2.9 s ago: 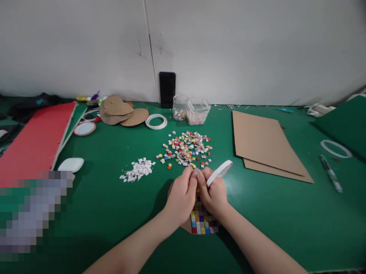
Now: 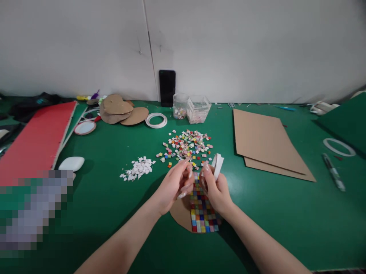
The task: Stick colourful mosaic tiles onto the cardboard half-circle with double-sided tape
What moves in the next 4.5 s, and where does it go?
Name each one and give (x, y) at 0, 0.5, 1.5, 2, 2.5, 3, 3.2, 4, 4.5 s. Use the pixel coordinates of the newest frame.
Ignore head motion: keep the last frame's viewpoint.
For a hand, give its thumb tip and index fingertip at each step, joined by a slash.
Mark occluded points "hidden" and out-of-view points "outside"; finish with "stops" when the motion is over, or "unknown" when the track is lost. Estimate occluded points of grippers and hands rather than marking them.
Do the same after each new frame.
white double-sided tape roll: (217, 167) (218, 167) (218, 167) (218, 167) (218, 167) (218, 167) (219, 167) (225, 165) (229, 161)
left hand: (190, 162)/(189, 176) (198, 170)/(189, 181) (198, 167)/(196, 181) (196, 166)/(199, 180) (197, 167)/(198, 182) (196, 166)/(198, 181) (199, 170)/(195, 184) (200, 172)/(207, 179) (209, 182)/(205, 193)
right hand: (204, 168)/(205, 183) (204, 167)/(206, 181) (204, 168)/(206, 182) (204, 168)/(205, 182) (204, 167)/(204, 181) (205, 168)/(205, 182) (205, 167)/(204, 181) (212, 162)/(211, 177) (217, 156)/(216, 174)

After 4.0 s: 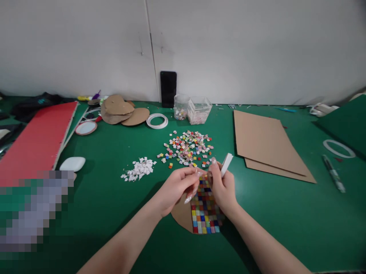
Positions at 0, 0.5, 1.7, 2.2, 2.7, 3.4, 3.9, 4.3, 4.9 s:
left hand: (202, 173)/(208, 180) (210, 183)/(207, 194) (197, 168)/(196, 186) (138, 145)/(144, 152) (143, 162)/(145, 153) (136, 156)/(133, 142) (138, 164)/(136, 146) (141, 163)/(142, 148) (136, 157)/(139, 150)
right hand: (213, 163)/(212, 178) (218, 157)/(217, 175) stops

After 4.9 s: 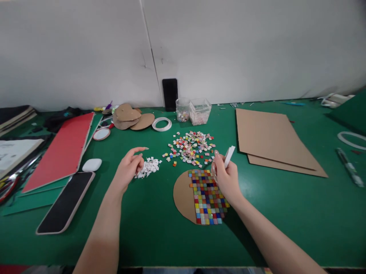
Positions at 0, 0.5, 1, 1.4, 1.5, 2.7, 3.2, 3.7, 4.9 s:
white double-sided tape roll: (229, 158) (229, 158) (229, 158) (229, 158) (229, 158) (203, 168) (200, 176) (189, 161) (188, 168)
left hand: (143, 156)/(146, 150) (146, 163)/(145, 150) (151, 161)/(149, 149) (145, 158)/(150, 154) (144, 158)/(149, 153) (183, 158)/(185, 163) (189, 172)/(197, 159) (181, 159)/(183, 154) (178, 151)/(182, 156)
right hand: (216, 154)/(218, 170) (216, 154)/(217, 170) (216, 154)/(218, 171) (216, 155)/(218, 170) (215, 154)/(218, 171) (195, 173)/(201, 186) (191, 189)/(199, 205) (197, 167)/(190, 177) (192, 175)/(186, 186)

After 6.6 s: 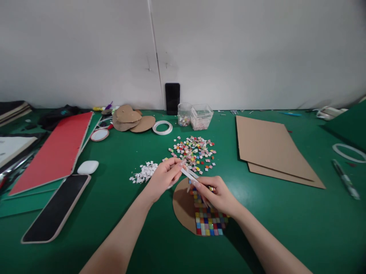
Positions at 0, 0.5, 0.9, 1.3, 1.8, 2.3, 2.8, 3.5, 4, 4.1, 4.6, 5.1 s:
white double-sided tape roll: (190, 177) (190, 176) (190, 175) (189, 179) (189, 181) (216, 178) (218, 177) (221, 173) (218, 173) stops
left hand: (184, 162)/(184, 170) (187, 165)/(183, 172) (185, 163)/(187, 164) (186, 170)/(188, 164) (172, 156)/(168, 154) (203, 185)/(202, 171) (211, 190)/(200, 162) (199, 182)/(198, 185) (200, 187)/(201, 192) (199, 187)/(200, 192) stops
right hand: (194, 182)/(190, 195) (195, 180)/(192, 194) (196, 181)/(194, 195) (194, 184)/(194, 198) (191, 195)/(188, 209) (204, 173)/(208, 191) (200, 179)/(201, 198) (205, 170)/(207, 187) (202, 173)/(202, 187) (201, 174)/(201, 187) (202, 173)/(205, 189) (202, 172)/(206, 188)

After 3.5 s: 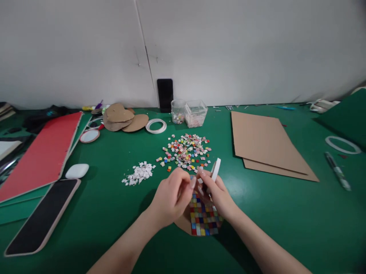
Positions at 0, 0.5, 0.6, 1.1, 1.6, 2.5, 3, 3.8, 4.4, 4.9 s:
white double-sided tape roll: (215, 172) (212, 172) (211, 172) (210, 172) (209, 171) (207, 171) (212, 171) (210, 174) (228, 165) (223, 165)
small mosaic tile with white backing: (200, 181) hidden hidden hidden (198, 183) (201, 182) (196, 180) (189, 177) hidden hidden
left hand: (192, 183)/(191, 186) (194, 188)/(195, 193) (193, 188)/(194, 193) (192, 189)/(193, 196) (193, 191)/(192, 195) (183, 178)/(183, 186) (143, 171)/(139, 172) (189, 173)/(190, 183) (185, 171)/(181, 184) (183, 178)/(182, 188)
right hand: (199, 170)/(201, 187) (195, 173)/(196, 187) (195, 174)/(195, 187) (196, 173)/(199, 189) (196, 172)/(200, 188) (197, 171)/(202, 191) (196, 170)/(205, 186) (189, 175)/(195, 186) (210, 160)/(205, 177) (209, 159)/(207, 177)

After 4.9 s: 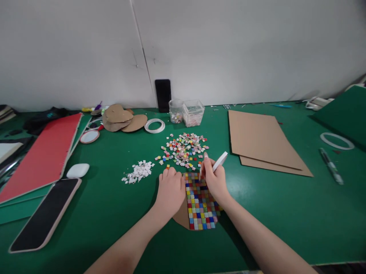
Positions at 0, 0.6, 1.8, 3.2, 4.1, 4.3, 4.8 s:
left hand: (181, 176)/(181, 185) (180, 179)/(181, 183) (175, 166)/(176, 170) (191, 155)/(192, 169) (192, 156)/(191, 168) (191, 157)/(190, 170) (188, 156)/(185, 168)
right hand: (205, 157)/(204, 174) (204, 157)/(203, 174) (191, 166)/(188, 159) (195, 162)/(194, 161) (194, 163)/(194, 161) (195, 163)/(194, 161) (198, 158)/(195, 162)

